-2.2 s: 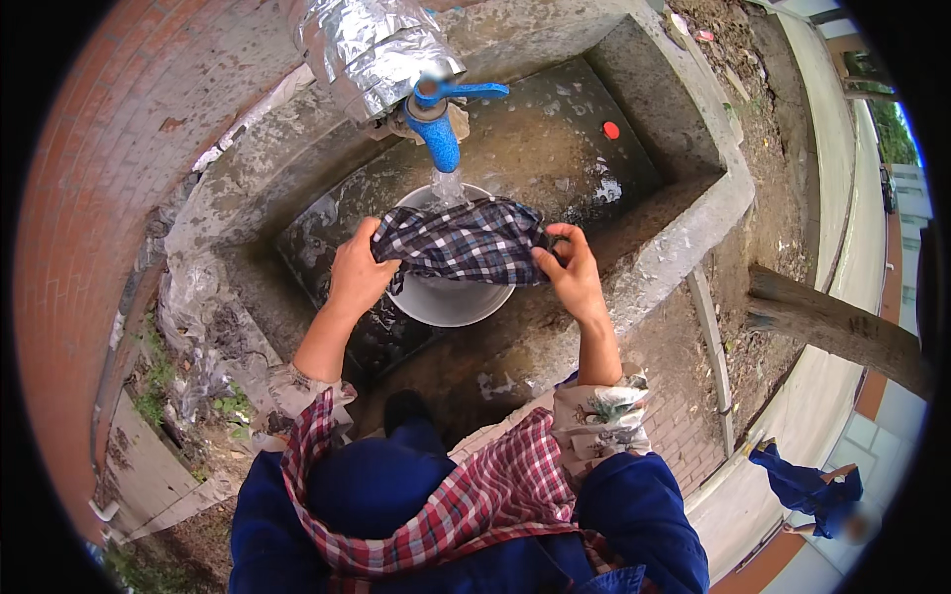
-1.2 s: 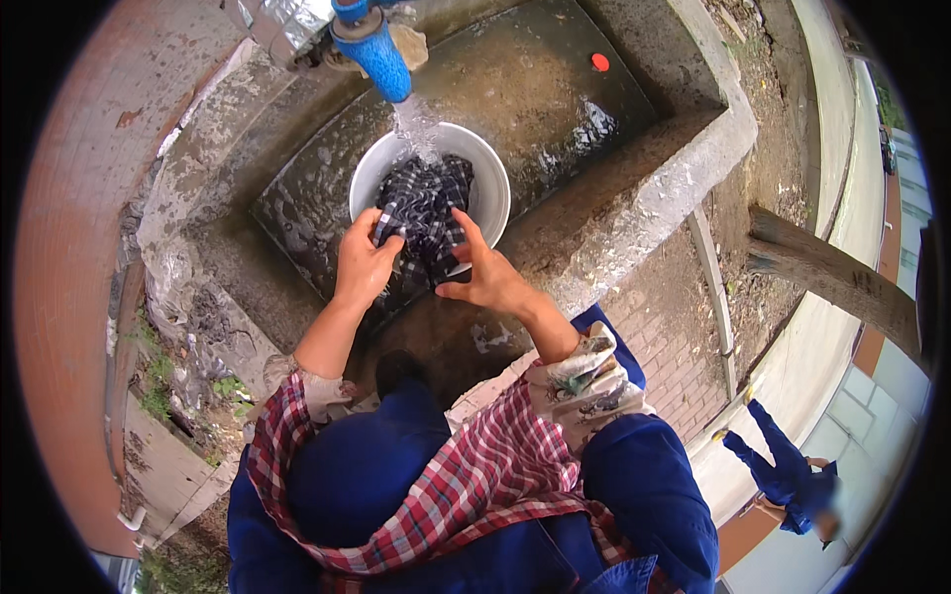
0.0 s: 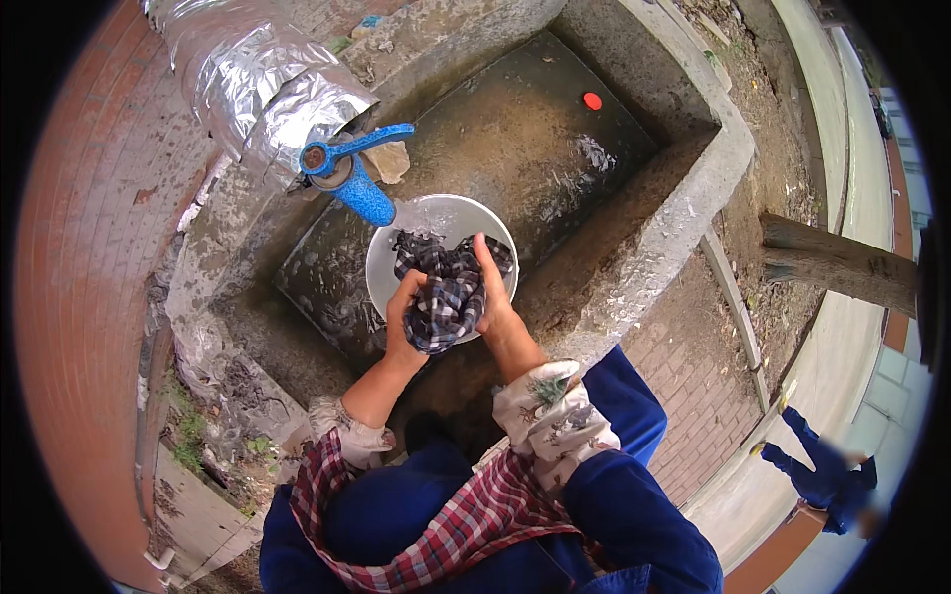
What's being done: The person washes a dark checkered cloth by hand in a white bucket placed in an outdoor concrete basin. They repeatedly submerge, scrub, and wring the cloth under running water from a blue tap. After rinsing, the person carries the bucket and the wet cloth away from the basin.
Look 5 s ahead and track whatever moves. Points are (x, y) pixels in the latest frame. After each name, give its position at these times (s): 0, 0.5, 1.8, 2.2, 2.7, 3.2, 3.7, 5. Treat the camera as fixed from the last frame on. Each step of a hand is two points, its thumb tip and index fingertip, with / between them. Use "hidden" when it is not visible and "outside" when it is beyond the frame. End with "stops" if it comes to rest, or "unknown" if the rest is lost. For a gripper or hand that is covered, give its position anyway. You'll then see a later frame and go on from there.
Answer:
dark checkered cloth: (446, 290) (445, 277) (441, 264) (511, 259) (698, 314) (669, 326) (588, 295) (607, 302)
white plastic bucket: (441, 264) (441, 264) (430, 257) (505, 247) (724, 304) (685, 321) (651, 323) (662, 316)
blue tap handle: (360, 144) (360, 144) (355, 133) (339, 167) (346, 166) (357, 164) (376, 160) (376, 160)
left hand: (452, 299)/(441, 292) (410, 276)/(404, 250) (413, 154)/(371, 122) (360, 167)/(347, 184) unknown
right hand: (479, 237)/(434, 252) (468, 260)/(491, 258) (479, 287)/(494, 271) (575, 281)/(576, 262) (726, 366)/(736, 322) (699, 392)/(710, 354) (672, 402)/(699, 362) (650, 266)/(633, 262)

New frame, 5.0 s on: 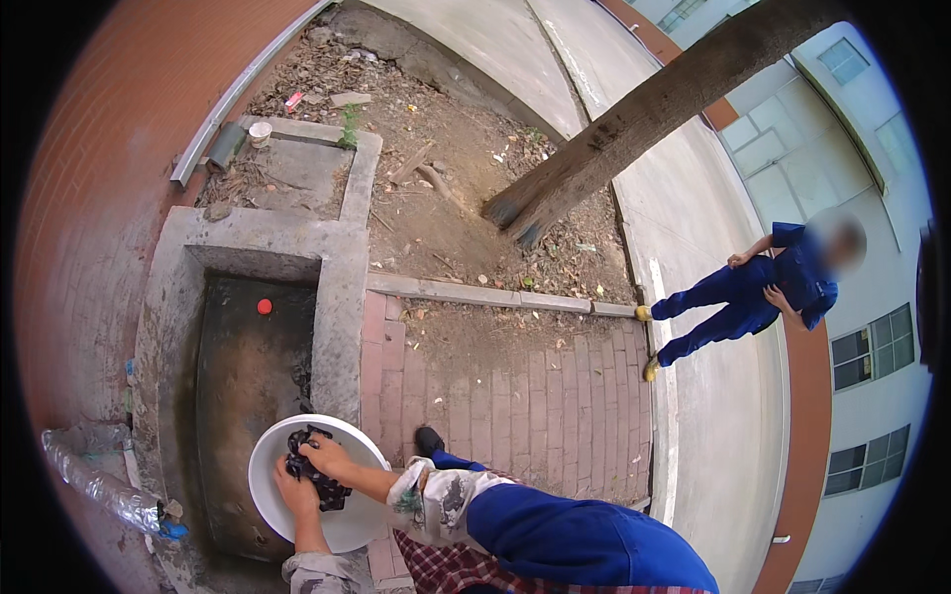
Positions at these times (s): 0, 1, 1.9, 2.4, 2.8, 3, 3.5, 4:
dark checkered cloth: (316, 469) (309, 476) (307, 464) (321, 467) (298, 465) (289, 461) (305, 463) (328, 487)
left hand: (302, 477)/(281, 461) (313, 483)/(300, 475) (307, 476)/(306, 467) (298, 441)/(298, 448) (327, 459)/(314, 451) (331, 454)/(320, 448) (334, 461)/(328, 456) (333, 517)/(332, 504)
right hand: (297, 450)/(302, 443) (305, 436)/(297, 436) (317, 453)/(330, 440) (319, 451)/(324, 449) (307, 465)/(312, 444) (311, 473)/(306, 454) (322, 459)/(332, 439) (318, 447)/(301, 465)

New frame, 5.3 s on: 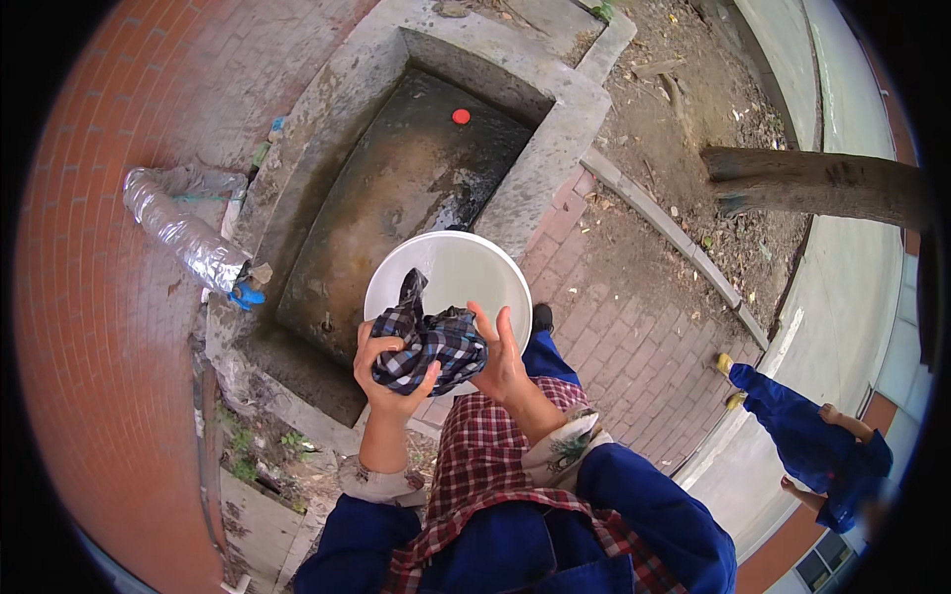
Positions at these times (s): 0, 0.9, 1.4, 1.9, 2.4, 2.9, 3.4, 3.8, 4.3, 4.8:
dark checkered cloth: (426, 345) (421, 378) (445, 362) (449, 303) (425, 310) (424, 388) (449, 378) (414, 364) (334, 438) (357, 468)
white plastic bucket: (447, 309) (447, 309) (447, 309) (447, 309) (447, 309) (447, 309) (447, 309) (447, 309) (436, 294) (427, 237)
left hand: (439, 364)/(409, 342) (404, 331)/(404, 342) (460, 350)/(433, 344) (403, 270)/(437, 259) (400, 343)/(364, 286) (437, 339)/(437, 351) (466, 355)/(452, 361) (375, 334)/(377, 342) (303, 453)/(308, 446) (328, 483)/(332, 479)
right hand: (500, 313)/(451, 313) (415, 439)/(394, 423) (419, 426)/(412, 416) (468, 263)/(457, 258) (481, 266)/(457, 260) (434, 429)/(412, 423) (434, 441)/(425, 428) (464, 368)/(448, 343) (516, 290)/(508, 288) (409, 223)/(449, 198)

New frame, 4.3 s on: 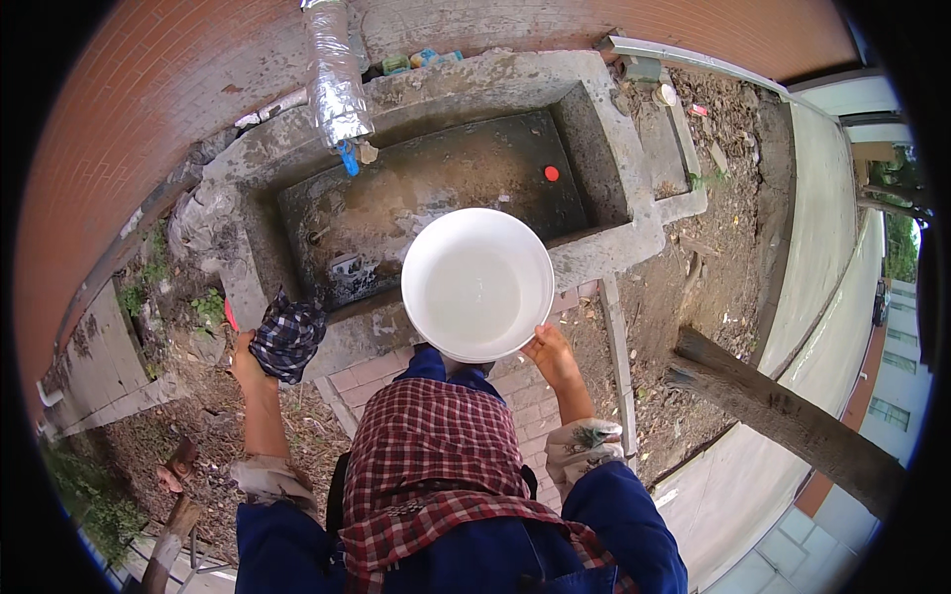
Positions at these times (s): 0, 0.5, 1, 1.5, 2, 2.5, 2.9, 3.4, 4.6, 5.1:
dark checkered cloth: (288, 337) (290, 380) (292, 384) (311, 350) (411, 278) (596, 315) (639, 314) (686, 285) (770, 237) (805, 239)
white plastic bucket: (477, 285) (518, 244) (645, 224) (690, 230) (649, 422) (606, 493) (612, 500) (676, 459) (821, 361) (826, 367)
left hand: (249, 330)/(256, 326) (251, 375)/(254, 374) (255, 379)/(258, 379) (273, 332)/(276, 330) (390, 234)/(411, 243) (601, 274)/(610, 287) (660, 296)/(639, 279) (693, 272)/(686, 268) (779, 225)/(771, 223) (808, 236)/(806, 227)
right hand: (540, 325)/(530, 320) (525, 224)/(552, 230) (570, 219)/(613, 206) (603, 229)/(648, 223) (663, 413)/(648, 418) (609, 501)/(597, 507) (609, 510)/(598, 513) (673, 472)/(664, 478) (814, 374)/(808, 378) (821, 381)/(816, 381)

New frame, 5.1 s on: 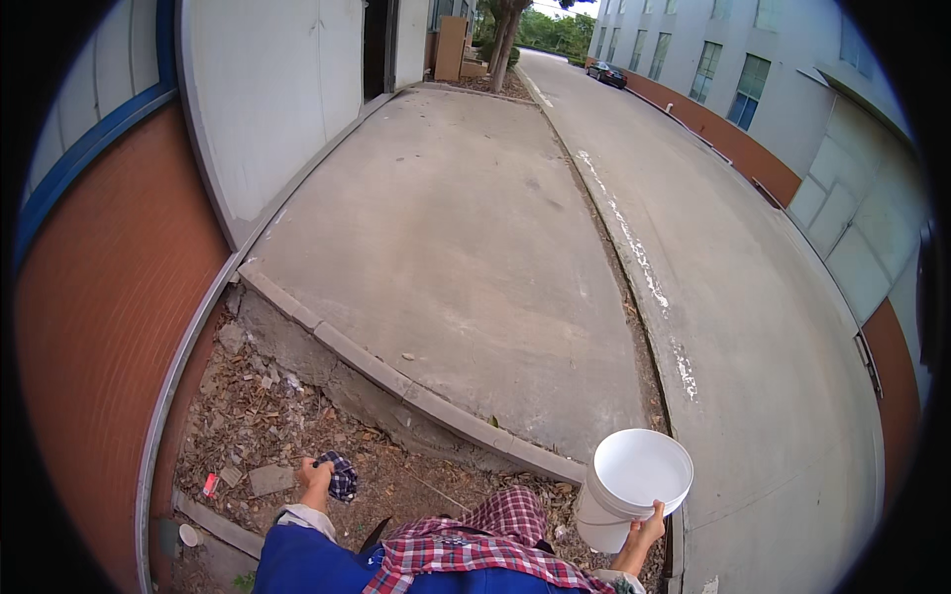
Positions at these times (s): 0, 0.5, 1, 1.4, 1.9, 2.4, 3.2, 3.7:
dark checkered cloth: (337, 475) (352, 410) (377, 308) (395, 249) hidden hidden (417, 123) (411, 112)
white plastic bucket: (635, 486) (616, 370) (587, 243) (562, 215) (529, 162) (507, 130) (493, 117) (471, 98)
left hand: (331, 470)/(317, 464) (347, 406)/(343, 398) (385, 315)/(380, 311) (387, 246)/(385, 244) (409, 175)/(406, 173) (408, 156)/(405, 158) (410, 120)/(408, 121) (403, 110)/(401, 111)
right hand: (656, 502)/(652, 505) (636, 369)/(635, 376) (598, 249)/(600, 255) (569, 212)/(573, 219) (536, 167)/(540, 174) (510, 129)/(515, 135) (494, 114)/(496, 118) (469, 96)/(472, 101)

